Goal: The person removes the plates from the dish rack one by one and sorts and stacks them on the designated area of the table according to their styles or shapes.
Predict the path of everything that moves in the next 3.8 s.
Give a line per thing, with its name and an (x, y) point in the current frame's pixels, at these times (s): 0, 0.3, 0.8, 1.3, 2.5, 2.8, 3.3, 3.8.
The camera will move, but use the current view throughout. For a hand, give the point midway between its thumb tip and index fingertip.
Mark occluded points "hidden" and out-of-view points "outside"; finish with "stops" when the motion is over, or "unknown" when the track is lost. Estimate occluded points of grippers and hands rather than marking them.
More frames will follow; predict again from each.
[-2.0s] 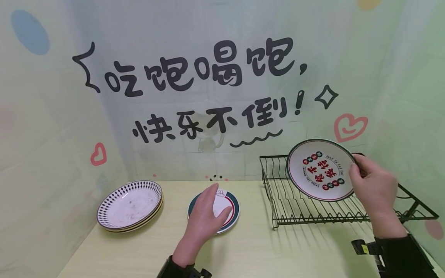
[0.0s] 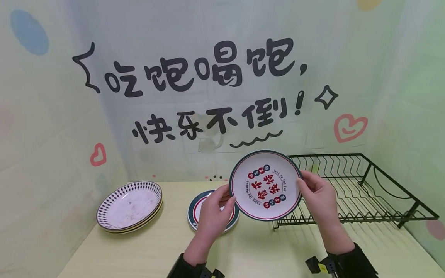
small white plate with red Chinese characters and teal rim: (266, 185) (263, 188) (260, 191) (258, 193) (240, 191) (234, 192) (225, 195) (219, 202)
left hand: (231, 188) (229, 191) (228, 195) (226, 195) (210, 195) (204, 196) (198, 200) (193, 205)
right hand: (290, 173) (287, 176) (284, 178) (282, 178) (295, 187) (299, 191) (306, 198) (311, 203)

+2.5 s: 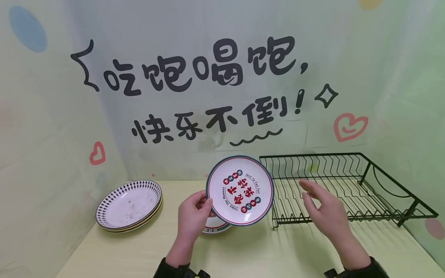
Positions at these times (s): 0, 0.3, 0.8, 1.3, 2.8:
small white plate with red Chinese characters and teal rim: (240, 190) (234, 191) (225, 194) (219, 201) (212, 209)
left hand: (210, 194) (205, 195) (198, 198) (193, 204) (187, 213)
right hand: (296, 186) (299, 189) (307, 196) (311, 201) (317, 211)

